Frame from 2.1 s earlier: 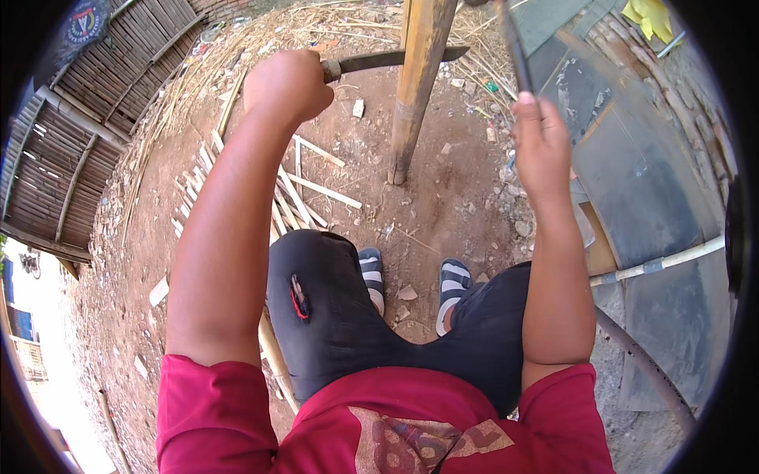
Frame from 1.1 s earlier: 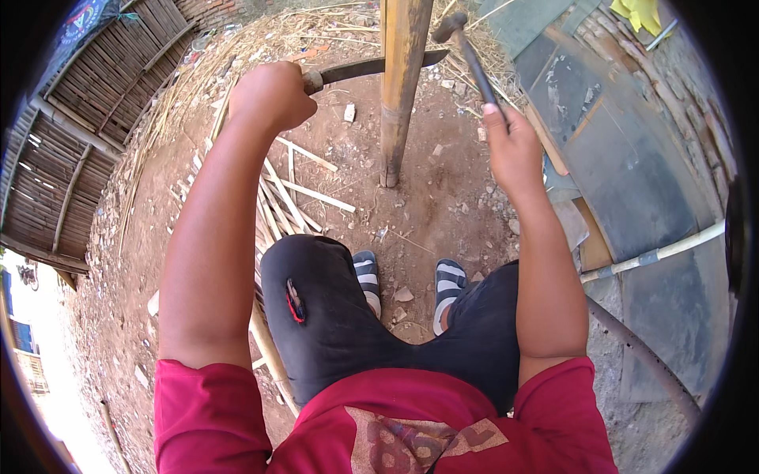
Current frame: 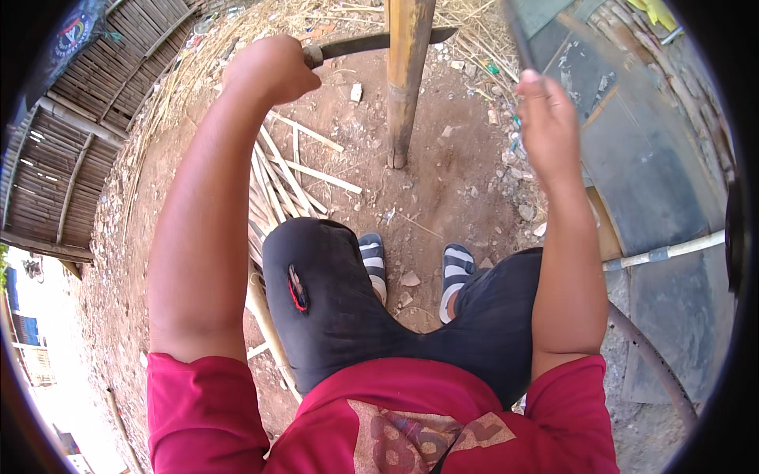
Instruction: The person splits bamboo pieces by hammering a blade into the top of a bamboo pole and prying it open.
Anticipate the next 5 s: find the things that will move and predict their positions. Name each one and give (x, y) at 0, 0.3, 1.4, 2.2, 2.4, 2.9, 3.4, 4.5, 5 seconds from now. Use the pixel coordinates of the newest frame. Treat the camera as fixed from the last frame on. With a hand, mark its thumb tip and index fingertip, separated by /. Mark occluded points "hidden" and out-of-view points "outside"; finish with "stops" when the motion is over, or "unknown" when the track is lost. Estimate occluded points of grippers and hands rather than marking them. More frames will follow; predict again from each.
hammer with dark handle: (519, 38) (505, 37) (504, 39) (534, 31) (482, 55) (527, 32) (467, 54) (509, 39) (553, 32)
thick yellow bamboo pole: (407, 69) (407, 65) (403, 56) (405, 65) (397, 54) (398, 56) (398, 58) (393, 60) (417, 56)
left hand: (304, 79)/(293, 72) (302, 76)/(292, 70) (304, 84)/(292, 78) (299, 84)/(292, 79) (302, 87)/(289, 79) (295, 89)/(284, 82) (300, 87)/(286, 78) (291, 83)/(284, 80) (321, 89)/(307, 75)
right hand: (526, 72)/(521, 100) (513, 78)/(508, 102) (510, 82)/(504, 104) (510, 78)/(507, 101) (495, 96)/(492, 117) (514, 73)/(506, 93) (487, 85)/(489, 113) (510, 74)/(506, 100) (558, 80)/(527, 80)

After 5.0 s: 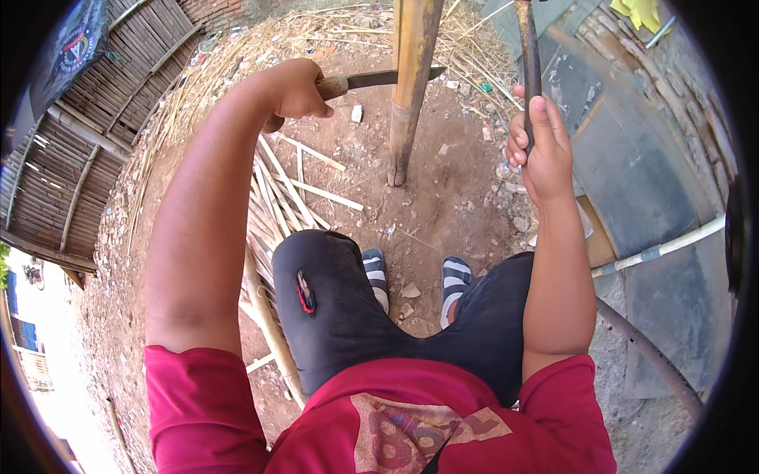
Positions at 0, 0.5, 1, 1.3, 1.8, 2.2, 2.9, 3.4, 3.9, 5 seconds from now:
dark machete with wooden handle: (361, 81) (367, 77) (367, 82) (372, 82) (376, 89) (368, 83) (370, 85) (388, 81) (385, 82) (374, 86)
hammer with dark handle: (530, 55) (466, 74) (419, 97) (416, 100) (415, 95) (446, 74) (443, 75) (470, 71) (436, 94) (428, 82)
left hand: (328, 114)/(314, 101) (342, 107)/(311, 96) (337, 108)/(315, 102) (340, 108)/(320, 103) (337, 113)/(326, 106) (330, 105)/(319, 98) (332, 110)/(317, 106) (345, 105)/(337, 103) (337, 103)/(330, 101) (331, 110)/(324, 108)
right hand: (535, 98)/(509, 100) (466, 125)/(456, 135) (437, 133)/(437, 142) (437, 134)/(436, 139) (434, 132)/(438, 142) (457, 118)/(453, 132) (449, 119)/(450, 130) (458, 120)/(456, 133) (452, 127)/(454, 138) (443, 128)/(447, 134)

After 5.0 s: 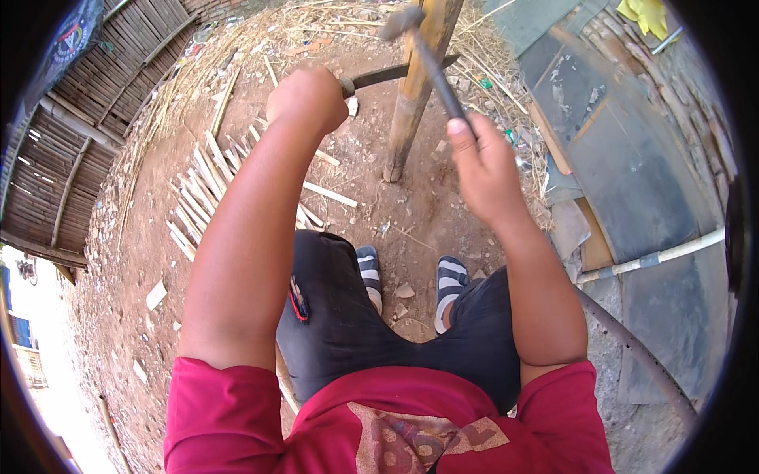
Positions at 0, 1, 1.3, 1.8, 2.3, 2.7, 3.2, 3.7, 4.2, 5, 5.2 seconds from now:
hammer with dark handle: (436, 75) (433, 89) (433, 96) (492, 63) (494, 60) (540, 50) (481, 83) (534, 48) (537, 58) (482, 84) (543, 53)
left hand: (330, 102)/(322, 99) (344, 94)/(339, 89) (344, 104)/(336, 100) (335, 111)/(328, 106) (334, 99)/(326, 98) (335, 97)/(326, 96) (334, 102)/(326, 100) stops
right hand: (452, 126)/(454, 132) (448, 129)/(456, 138) (455, 128)/(457, 141) (504, 113)/(498, 122) (501, 93)/(500, 113) (524, 82)/(513, 103) (496, 104)/(498, 125) (532, 85)/(520, 104) (516, 91)/(509, 107) (498, 103)/(498, 128) (520, 85)/(514, 111)

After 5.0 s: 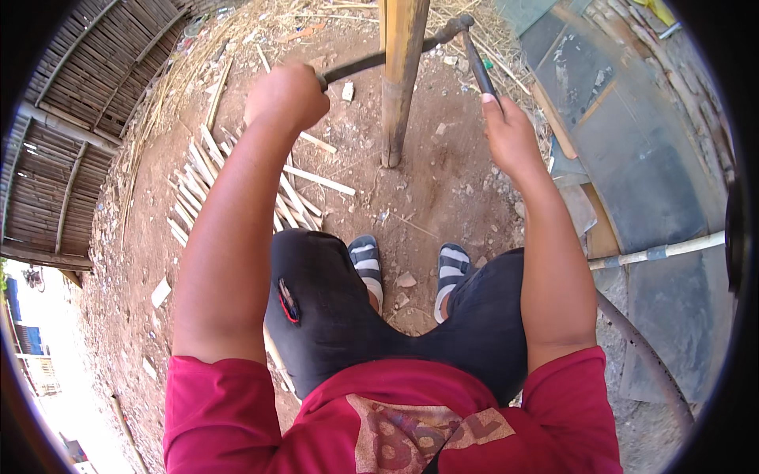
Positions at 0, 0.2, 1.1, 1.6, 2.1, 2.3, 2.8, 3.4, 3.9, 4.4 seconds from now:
dark machete with wooden handle: (355, 66) (352, 65) (354, 68) (353, 68) (347, 70) (355, 66) (344, 74) (343, 70) (373, 100) (382, 97)
hammer with dark handle: (478, 65) (546, 31) (503, 41) (526, 40) (477, 56) (526, 48) (479, 43) (457, 81) (546, 52) (541, 52)
thick yellow bamboo pole: (401, 68) (399, 74) (401, 65) (398, 81) (395, 68) (401, 81) (394, 64) (388, 65) (417, 59) (428, 57)
left hand: (315, 96)/(310, 89) (313, 96)/(308, 90) (307, 91)/(301, 88) (309, 95)/(305, 91) (304, 91)/(299, 86) (307, 93)/(302, 88) (302, 96)/(294, 94) (299, 95)/(293, 94) (338, 136)/(330, 132) (346, 128)/(336, 124)
right hand: (497, 85)/(498, 113) (521, 66)/(515, 95) (510, 72)/(506, 95) (506, 79)/(500, 102) (493, 83)/(494, 113) (500, 86)/(496, 111) (490, 79)/(489, 107) (477, 98)/(480, 120) (538, 86)/(525, 105) (550, 96)/(538, 116)

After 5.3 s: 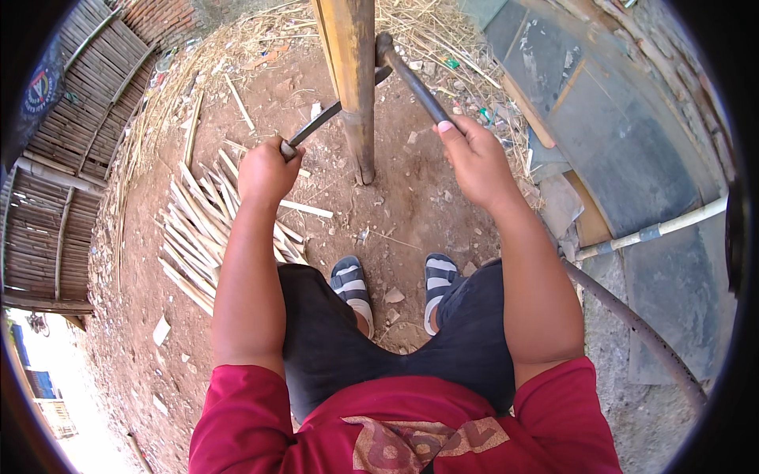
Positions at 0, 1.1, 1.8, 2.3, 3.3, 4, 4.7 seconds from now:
hammer with dark handle: (416, 87) (450, 52) (460, 55) (431, 72) (421, 81) (422, 87) (417, 89)
thick yellow bamboo pole: (355, 78) (355, 83) (340, 86) (361, 89) (355, 94) (356, 98) (357, 91)
left hand: (301, 150)/(282, 155) (293, 154)/(281, 155) (285, 152)/(272, 151) (294, 151)/(282, 149) (290, 154)/(278, 152) stops
right hand: (447, 121)/(440, 127) (459, 106)/(451, 119) (470, 92)/(456, 115) (452, 104)/(447, 128) (441, 112)/(440, 135) stops

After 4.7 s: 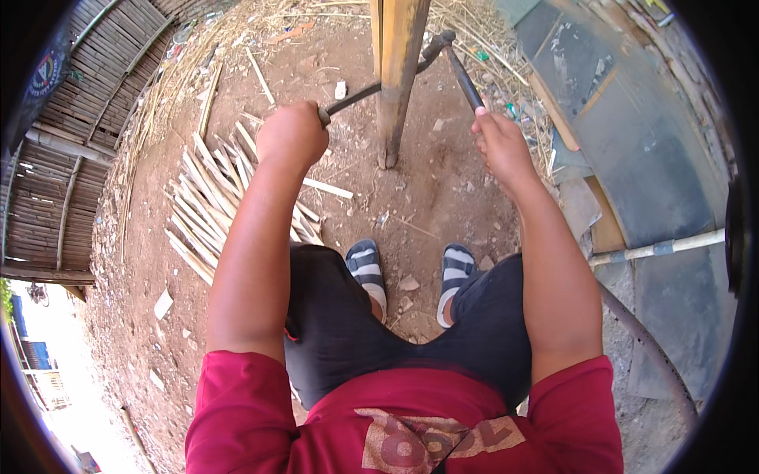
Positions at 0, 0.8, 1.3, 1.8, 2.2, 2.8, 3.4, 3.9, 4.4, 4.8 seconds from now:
dark machete with wooden handle: (355, 96) (354, 98) (353, 99) (358, 104) (359, 104) (358, 105) (360, 109) stops
hammer with dark handle: (461, 76) (486, 50) (460, 72) (460, 74) (463, 65) (450, 97) (488, 52) (483, 63) (440, 103) (451, 97)
thick yellow bamboo pole: (397, 71) (394, 73) (391, 82) (398, 79) (397, 82) (393, 88) (395, 87) stops
left hand: (318, 124)/(312, 121) (317, 122)/(309, 123) (317, 127)/(310, 128) (320, 129)/(319, 125) (320, 130)/(320, 126) (319, 131)/(320, 126) (324, 138)/(322, 134) (322, 136)/(321, 134) (326, 138)/(321, 137) (338, 138)/(323, 138)
right hand: (482, 107)/(477, 129) (494, 96)/(483, 125) (472, 108)/(467, 129) (476, 104)/(473, 126) (477, 100)/(472, 124) (471, 119)/(468, 144) (491, 89)/(481, 117) (478, 99)/(472, 122) (461, 118)/(463, 137) (455, 123)/(456, 144)

